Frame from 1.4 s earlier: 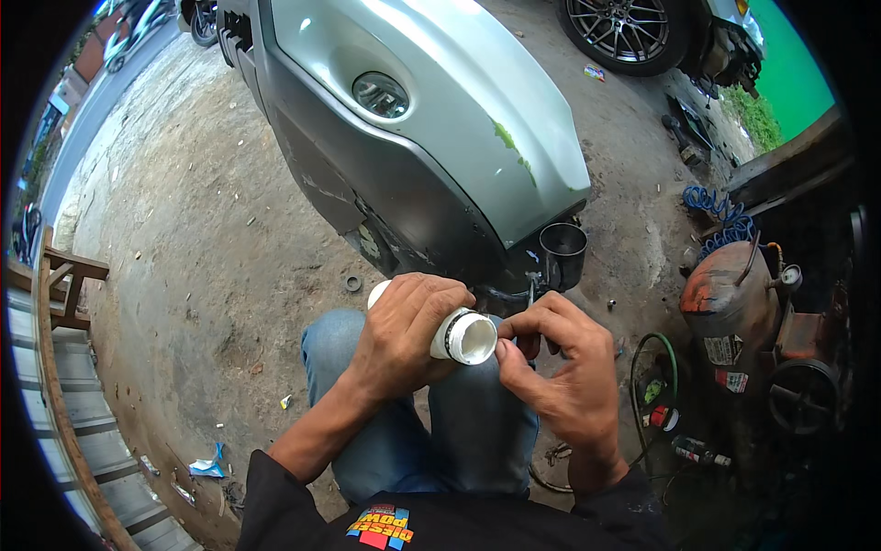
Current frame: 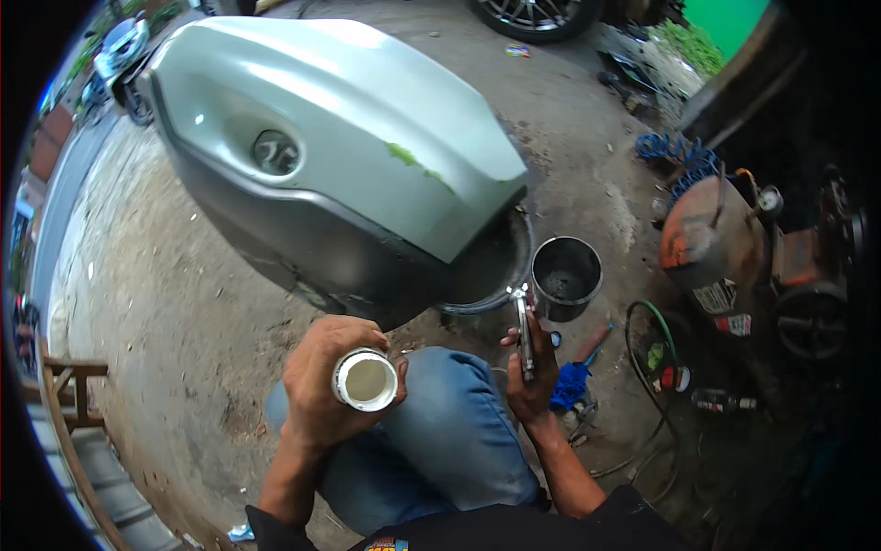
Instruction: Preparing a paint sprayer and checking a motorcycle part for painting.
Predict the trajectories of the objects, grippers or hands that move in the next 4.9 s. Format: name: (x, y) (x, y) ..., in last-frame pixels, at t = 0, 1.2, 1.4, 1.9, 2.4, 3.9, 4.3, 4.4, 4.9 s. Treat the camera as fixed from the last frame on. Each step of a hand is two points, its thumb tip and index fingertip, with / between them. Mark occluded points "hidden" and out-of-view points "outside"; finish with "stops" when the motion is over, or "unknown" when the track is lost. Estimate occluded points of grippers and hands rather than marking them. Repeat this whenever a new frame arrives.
white plastic bottle: (361, 377) (395, 347) (396, 346) (395, 350) (399, 350) (404, 350) (402, 350) stops
metal spray gun with paint cup: (531, 306) (657, 313) (654, 312) (649, 315) (650, 317) (640, 314) (641, 314) (641, 314) (626, 319)
left hand: (402, 363)/(377, 340) (429, 358)/(418, 316) (430, 356)/(417, 316) (431, 359)/(418, 322) (434, 360)/(423, 323) (439, 362)/(430, 323) stops
right hand: (517, 357)/(528, 312) (627, 343)/(659, 305) (625, 343)/(658, 303) (621, 347)/(652, 309) (621, 348)/(654, 311) (612, 348)/(644, 310) (613, 347)/(644, 309) (613, 349)/(644, 310) (596, 361)/(628, 316)

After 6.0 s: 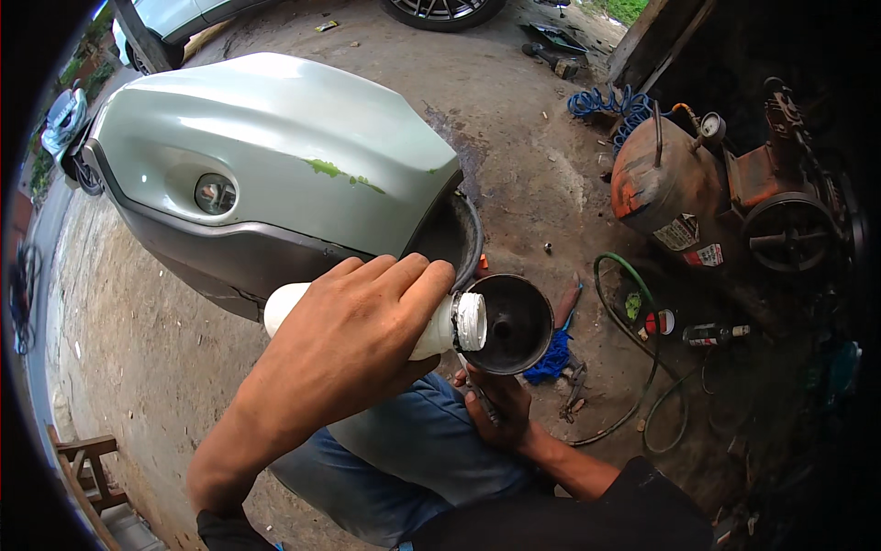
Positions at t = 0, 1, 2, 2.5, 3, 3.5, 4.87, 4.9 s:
white plastic bottle: (374, 318) (360, 323) (377, 294) (386, 290) (355, 323) (354, 327) (521, 245) (522, 241)
metal spray gun with paint cup: (485, 358) (474, 353) (491, 346) (498, 342) (477, 354) (475, 359) (635, 285) (635, 283)
left hand: (426, 351)/(434, 299) (408, 355)/(420, 306) (439, 317)/(433, 294) (442, 318)/(440, 293) (401, 353)/(415, 307) (398, 356)/(412, 306) (546, 258)/(534, 231) (546, 252)/(532, 226)
right hand: (473, 391)/(467, 361) (469, 390)/(460, 359) (479, 381)/(475, 343) (482, 380)/(480, 340) (471, 388)/(459, 360) (470, 390)/(456, 360) (606, 323)/(633, 275) (604, 321)/(631, 272)

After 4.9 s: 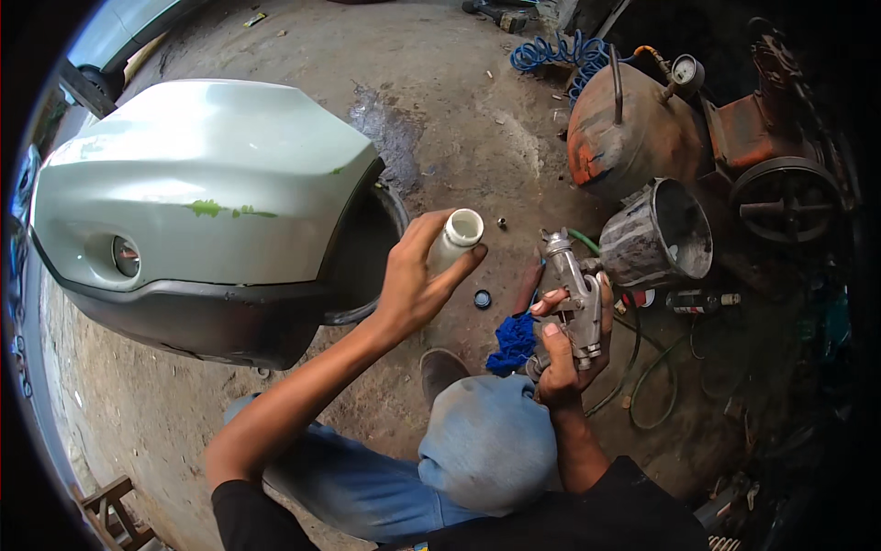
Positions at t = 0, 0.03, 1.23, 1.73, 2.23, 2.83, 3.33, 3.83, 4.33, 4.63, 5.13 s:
white plastic bottle: (454, 241) (458, 234) (483, 205) (483, 205) (486, 200) (487, 201) (488, 202) (472, 205) stops
metal spray gun with paint cup: (592, 287) (592, 284) (594, 290) (584, 295) (601, 293) (603, 294) (594, 291) (588, 254) (570, 198) (565, 193) (579, 195)
small dark bottle cap: (482, 299) (482, 299) hidden (489, 277) (493, 186) stops
left hand: (480, 259)/(463, 226) (482, 249)/(465, 218) (492, 280)/(479, 252) (495, 293)/(499, 276) (501, 198)/(491, 172) (504, 204)/(501, 178) (505, 206)/(505, 177) (517, 212)/(525, 199) (539, 295)/(548, 287) (531, 300)/(542, 284) (547, 301)/(556, 287)
right hand: (555, 335)/(590, 273) (553, 333)/(588, 270) (564, 334)/(599, 279) (554, 345)/(593, 284) (570, 341)/(607, 283) (573, 340)/(607, 282) (568, 342)/(603, 277) (563, 314)/(592, 236) (547, 254)/(577, 173) (539, 247)/(567, 166) (564, 219)/(582, 170)

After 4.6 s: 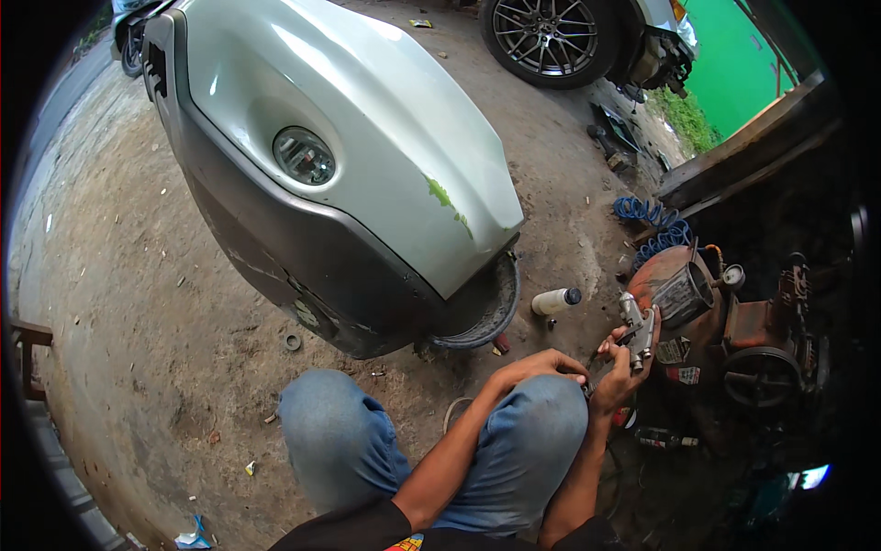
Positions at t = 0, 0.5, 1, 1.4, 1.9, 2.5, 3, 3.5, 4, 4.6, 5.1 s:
metal spray gun with paint cup: (644, 324) (648, 328) (638, 317) (635, 319) (630, 319) (605, 319) (561, 338) (557, 339) (557, 339) (561, 342) (594, 329)
left hand: (585, 384)/(586, 377) (590, 389)/(592, 383) (583, 379)/(582, 378) (581, 381)/(579, 379) (576, 381)/(576, 378) (558, 382)/(558, 380) (518, 405)/(523, 399) (514, 406)/(520, 403) (513, 405)/(518, 403) (519, 407)/(524, 405) (548, 393)/(547, 392)
right hand: (615, 351)/(650, 308) (636, 339)/(654, 313) (628, 326)/(642, 305) (627, 330)/(640, 311) (621, 329)/(635, 308) (594, 326)/(607, 308) (547, 348)/(559, 329) (542, 351)/(553, 332) (542, 350)/(556, 331) (548, 352)/(563, 332) (581, 337)/(597, 315)

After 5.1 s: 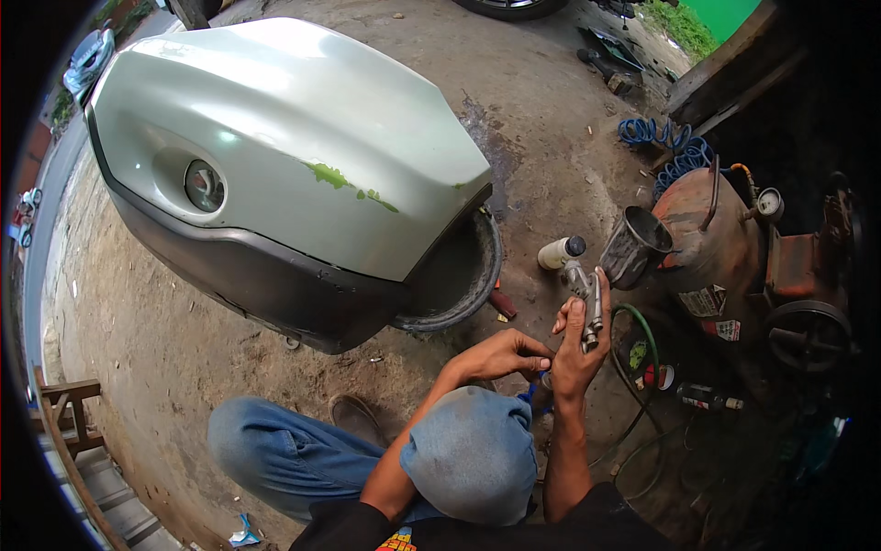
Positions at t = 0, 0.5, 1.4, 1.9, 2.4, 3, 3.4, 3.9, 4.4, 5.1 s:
metal spray gun with paint cup: (593, 289) (580, 266) (542, 255) (527, 253) (519, 251) (534, 252) (524, 252) (514, 249) (530, 242) (518, 236)
left hand: (549, 368)/(553, 365) (540, 356)/(543, 347) (517, 349)/(518, 342) (506, 351)/(505, 341) (499, 352)/(497, 339) (506, 353)/(506, 336) (501, 349)/(502, 336) (494, 350)/(495, 337) (506, 341)/(505, 327) (293, 421)/(293, 380)
right hand: (577, 302)/(597, 271) (563, 283)/(582, 246) (522, 274)/(536, 234) (507, 274)/(521, 234) (500, 273)/(512, 230) (513, 271)/(526, 230) (505, 270)/(518, 231) (497, 271)/(507, 230) (509, 260)/(523, 221) (499, 258)/(508, 217)

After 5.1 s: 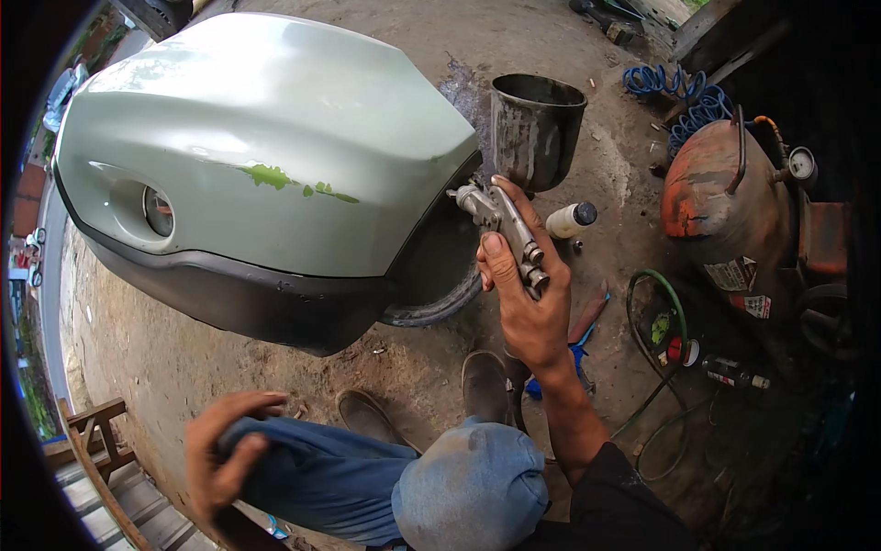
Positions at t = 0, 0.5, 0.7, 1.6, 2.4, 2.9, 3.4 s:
metal spray gun with paint cup: (509, 212) (521, 206) (512, 208) (523, 191) (525, 184) (516, 190) (499, 204)
left hand: (272, 443)/(273, 398) (217, 432)/(230, 400) (207, 432)/(221, 400) (210, 424)/(225, 391) stops
right hand: (487, 241)/(496, 190) (500, 229)/(511, 181) (491, 236)/(501, 184) (503, 207)/(512, 161) (505, 196)/(514, 152) (497, 208)/(505, 161) (483, 227)/(491, 173)

